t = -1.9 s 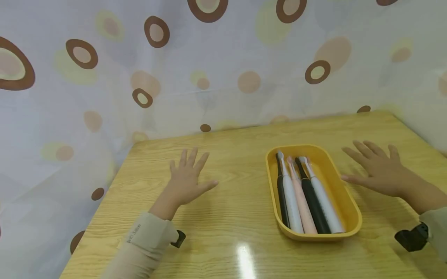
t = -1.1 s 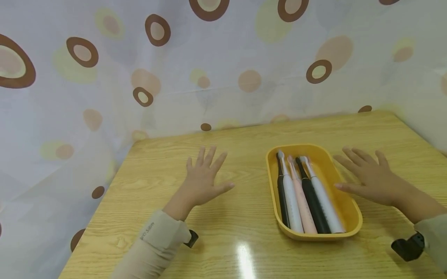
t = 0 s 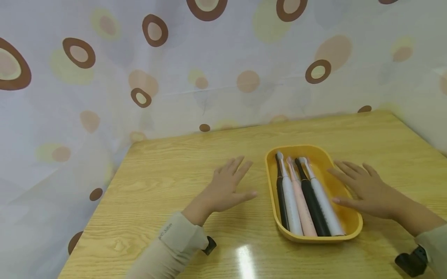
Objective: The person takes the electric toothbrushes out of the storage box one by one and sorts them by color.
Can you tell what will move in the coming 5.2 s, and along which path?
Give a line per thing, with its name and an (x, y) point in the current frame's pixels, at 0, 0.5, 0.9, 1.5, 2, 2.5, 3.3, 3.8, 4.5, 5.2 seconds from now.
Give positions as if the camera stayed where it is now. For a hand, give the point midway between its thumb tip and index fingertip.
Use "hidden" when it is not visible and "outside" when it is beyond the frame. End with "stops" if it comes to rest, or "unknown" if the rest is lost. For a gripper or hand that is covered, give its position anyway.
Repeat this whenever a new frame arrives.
left hand: (258, 174) (267, 176) (275, 178) (286, 181) (287, 178) (287, 171) (286, 161) (290, 157) (293, 157) (294, 161)

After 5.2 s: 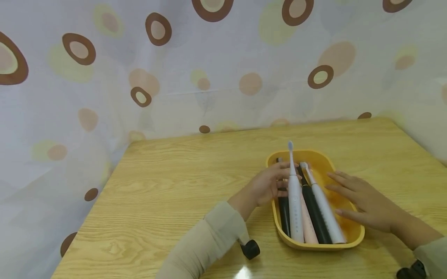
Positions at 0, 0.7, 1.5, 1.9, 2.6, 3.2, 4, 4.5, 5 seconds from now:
white electric toothbrush: (294, 194) (295, 194) (293, 193) (291, 188) (269, 163) (243, 145) (230, 142) (230, 140) (231, 138)
left hand: (298, 166) (300, 184) (298, 190) (296, 185) (275, 161) (250, 146) (236, 141) stops

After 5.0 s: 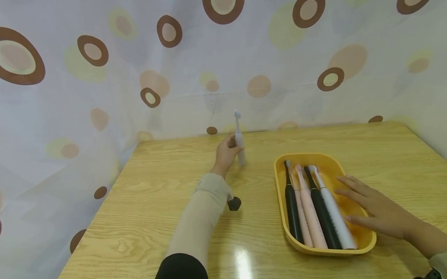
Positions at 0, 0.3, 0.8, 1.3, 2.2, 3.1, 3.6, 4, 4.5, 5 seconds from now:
left hand: (246, 140) (246, 138) (247, 137) (249, 138) (244, 139) (255, 148) (287, 166) (299, 178) (312, 186) (312, 183)

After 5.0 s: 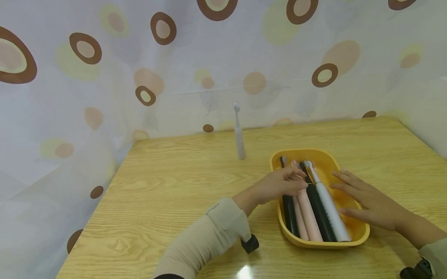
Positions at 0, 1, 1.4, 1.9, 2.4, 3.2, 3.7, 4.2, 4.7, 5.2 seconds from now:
pink electric toothbrush: (305, 201) (305, 201) (305, 201) (305, 201) (305, 201) (309, 193) (310, 192) (311, 192) (316, 192) (313, 188)
left hand: (307, 178) (308, 171) (308, 172) (311, 176) (312, 181) (312, 176) (308, 174) (311, 182) (316, 183) (314, 178)

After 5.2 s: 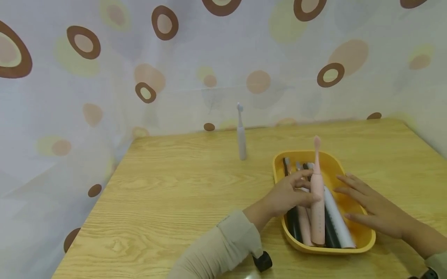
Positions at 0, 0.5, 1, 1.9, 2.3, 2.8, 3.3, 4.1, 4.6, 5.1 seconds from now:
pink electric toothbrush: (317, 191) (309, 182) (289, 169) (246, 154) (230, 148) (220, 147) (209, 140) (202, 140) stops
left hand: (318, 181) (310, 173) (289, 161) (249, 147) (235, 144) (224, 142) (215, 137) (208, 138) stops

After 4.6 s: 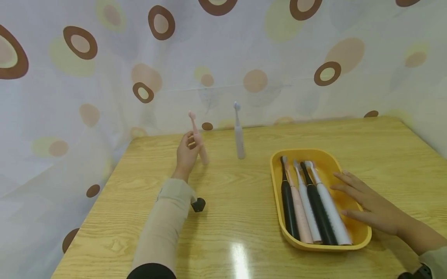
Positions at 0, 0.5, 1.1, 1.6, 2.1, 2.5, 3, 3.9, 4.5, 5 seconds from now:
left hand: (205, 138) (205, 138) (206, 139) (202, 138) (198, 138) (209, 142) (232, 149) (277, 169) (297, 179) (308, 181)

